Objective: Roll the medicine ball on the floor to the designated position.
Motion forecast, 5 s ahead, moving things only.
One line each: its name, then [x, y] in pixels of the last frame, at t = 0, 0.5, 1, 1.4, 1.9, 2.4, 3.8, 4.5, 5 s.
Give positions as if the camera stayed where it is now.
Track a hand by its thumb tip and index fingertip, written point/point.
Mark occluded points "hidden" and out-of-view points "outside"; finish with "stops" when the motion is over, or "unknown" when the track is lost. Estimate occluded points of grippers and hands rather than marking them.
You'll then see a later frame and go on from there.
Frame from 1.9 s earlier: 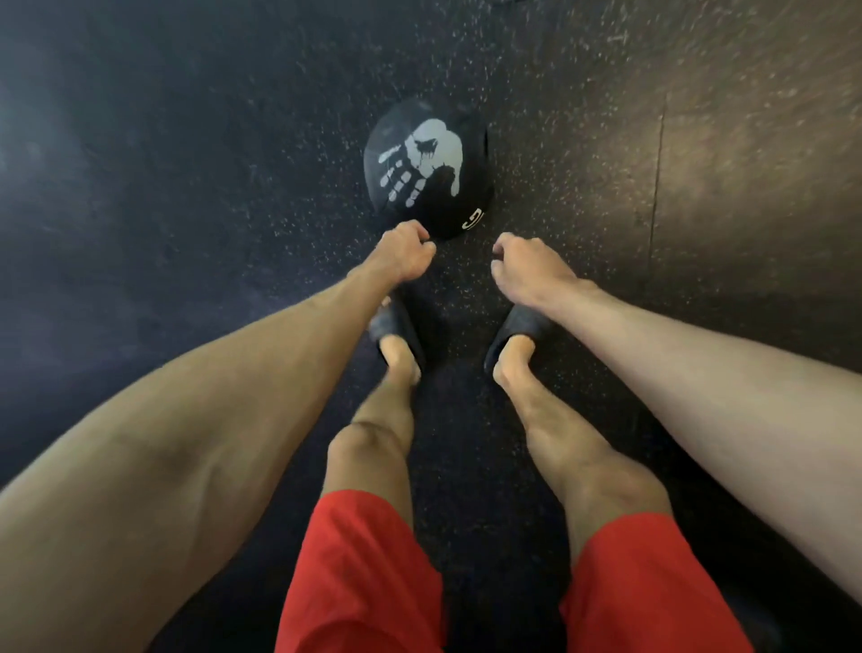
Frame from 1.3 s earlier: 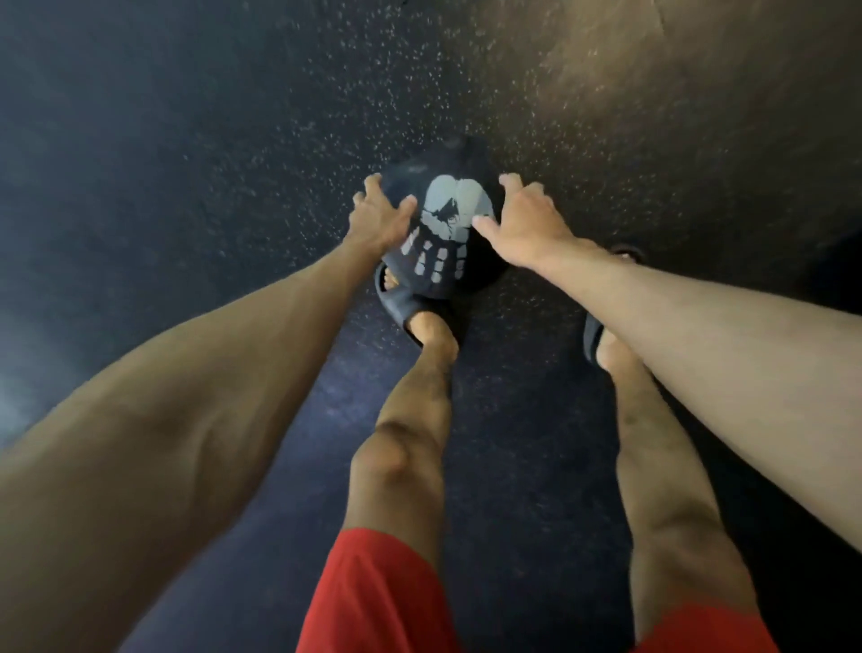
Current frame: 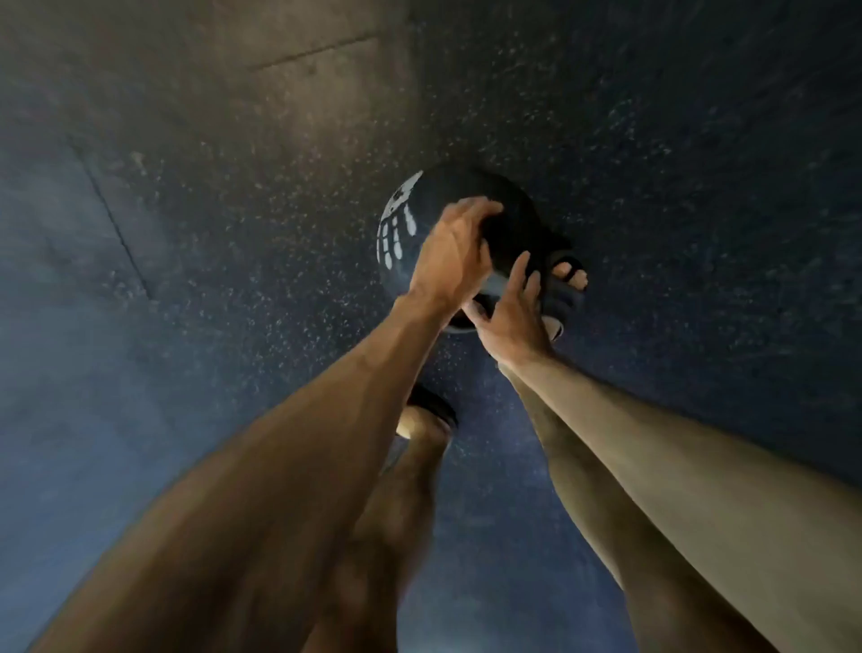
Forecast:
black medicine ball with grey handprint: [458, 245] [569, 184] [693, 93] [770, 17] outside outside outside outside outside
left hand: [469, 243]/[492, 211] [563, 186]/[563, 141] [721, 17]/outside [782, 46]/outside outside outside outside outside outside
right hand: [467, 301]/[527, 260] [613, 227]/[639, 216] [658, 131]/[745, 118] outside/[843, 51] outside outside outside outside outside

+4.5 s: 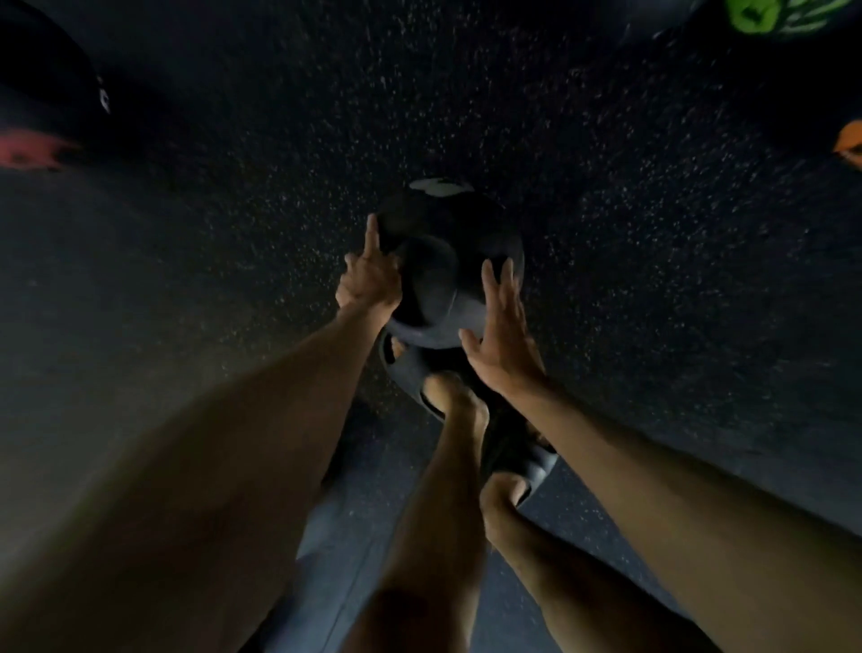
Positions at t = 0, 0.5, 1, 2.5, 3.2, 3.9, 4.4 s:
black medicine ball with grey handprint: [448, 263] [433, 178] [400, 109] outside outside stops
black medicine ball with red handprint: [47, 88] [47, 88] [47, 88] [47, 88] [47, 88] [47, 88] [57, 106]
left hand: [393, 250]/[371, 213] [424, 200]/[355, 149] [337, 46]/[315, 60] outside outside outside outside
right hand: [459, 319]/[488, 254] [434, 126]/[446, 69] [381, 125]/[409, 32] outside outside outside outside

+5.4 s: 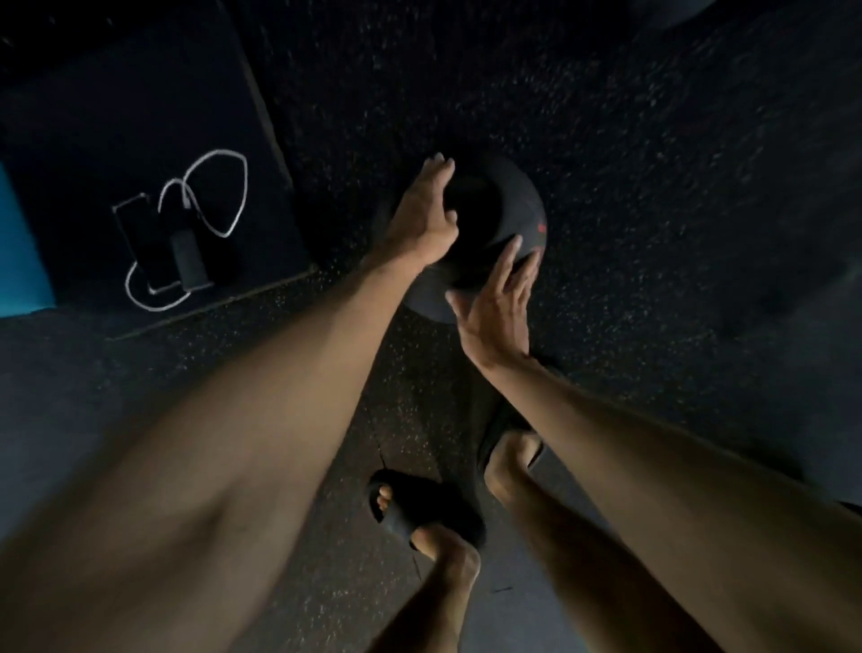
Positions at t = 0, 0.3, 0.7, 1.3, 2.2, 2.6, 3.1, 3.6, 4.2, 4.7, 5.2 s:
black medicine ball with red handprint: [467, 236] [491, 193] [485, 114] [483, 22] outside stops
small black rubber medicine ball: hidden hidden hidden hidden [861, 576] [861, 576] [861, 576] [861, 576] outside outside [852, 487]
left hand: [453, 211]/[451, 165] [502, 203]/[470, 137] [528, 143]/[492, 50] outside [676, 263]/[672, 245] outside/[845, 624] outside outside outside/[835, 605] outside/[861, 505] outside/[811, 491]
right hand: [457, 283]/[527, 241] [514, 194]/[581, 166] [543, 78]/[574, 66] [501, 11]/outside [730, 299]/[706, 278] outside outside outside outside outside outside

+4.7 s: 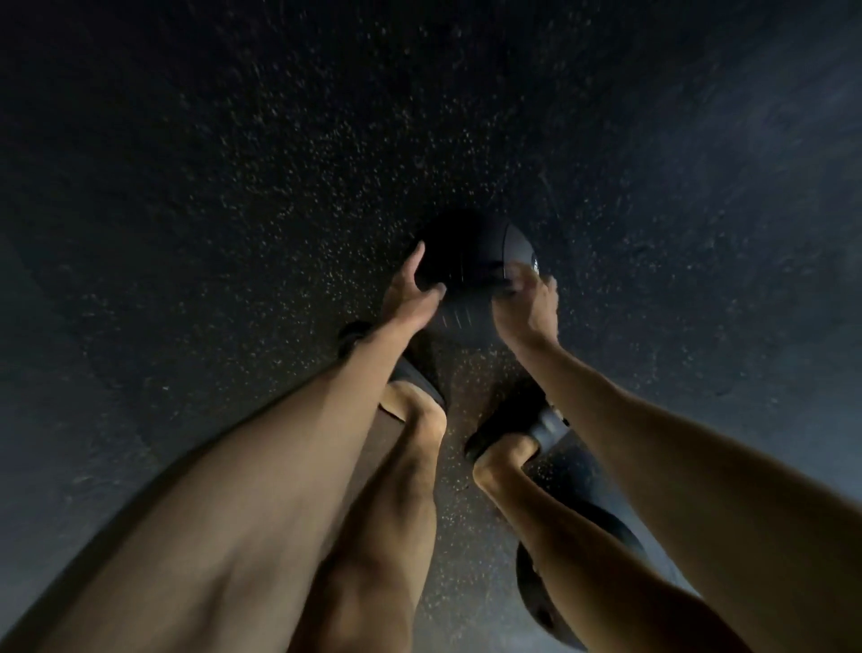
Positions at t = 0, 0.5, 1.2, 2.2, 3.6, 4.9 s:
small black rubber medicine ball: [473, 276] [460, 249] [431, 162] outside outside outside
left hand: [439, 284]/[416, 244] [426, 251]/[397, 250] [415, 113]/[362, 107] outside outside outside
right hand: [506, 295]/[500, 272] [473, 223]/[480, 229] [444, 222]/[465, 143] outside outside outside

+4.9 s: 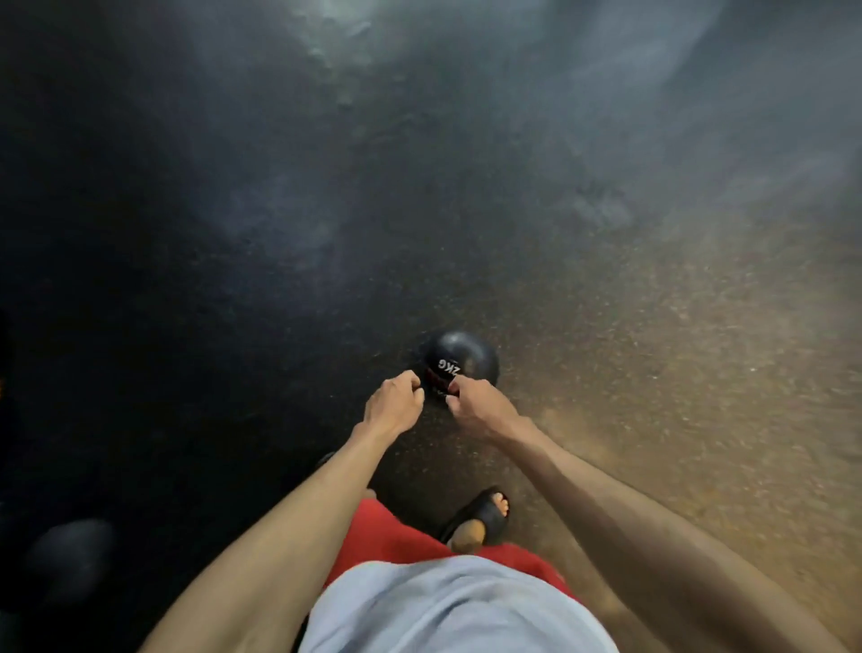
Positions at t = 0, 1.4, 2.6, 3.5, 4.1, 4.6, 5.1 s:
black 2KG medicine ball with red lacing: [459, 366] [459, 366] [345, 401] [254, 422] [183, 446] [141, 466] [114, 473]
left hand: [425, 391]/[422, 387] [499, 378]/[483, 383] [341, 411]/[337, 428] [256, 422]/[242, 448] [136, 467]/[129, 489] [93, 462]/[74, 478] [55, 487]/[27, 504]
right hand: [454, 397]/[458, 397] [507, 354]/[487, 348] [351, 388]/[336, 372] [224, 422]/[210, 406] [168, 441]/[139, 432] [88, 453]/[73, 446] [59, 465]/[28, 466]

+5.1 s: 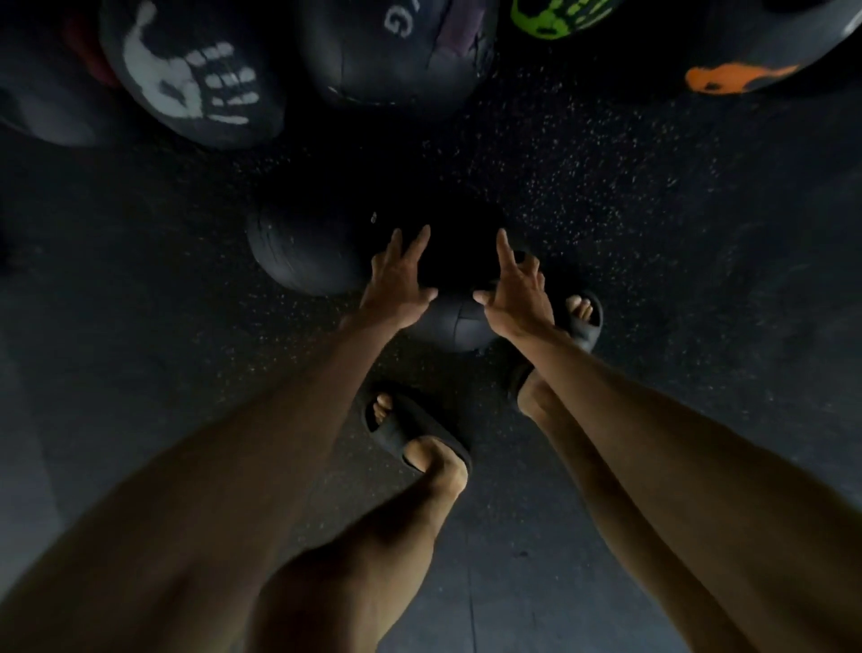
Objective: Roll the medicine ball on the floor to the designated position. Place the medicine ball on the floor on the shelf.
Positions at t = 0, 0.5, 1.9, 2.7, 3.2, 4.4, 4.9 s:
black 2KG medicine ball with red lacing: [454, 276] [477, 221] outside hidden hidden hidden hidden
left hand: [432, 290]/[422, 228] [451, 178]/[406, 168] unknown
right hand: [475, 293]/[500, 230] [524, 168]/[538, 173] unknown

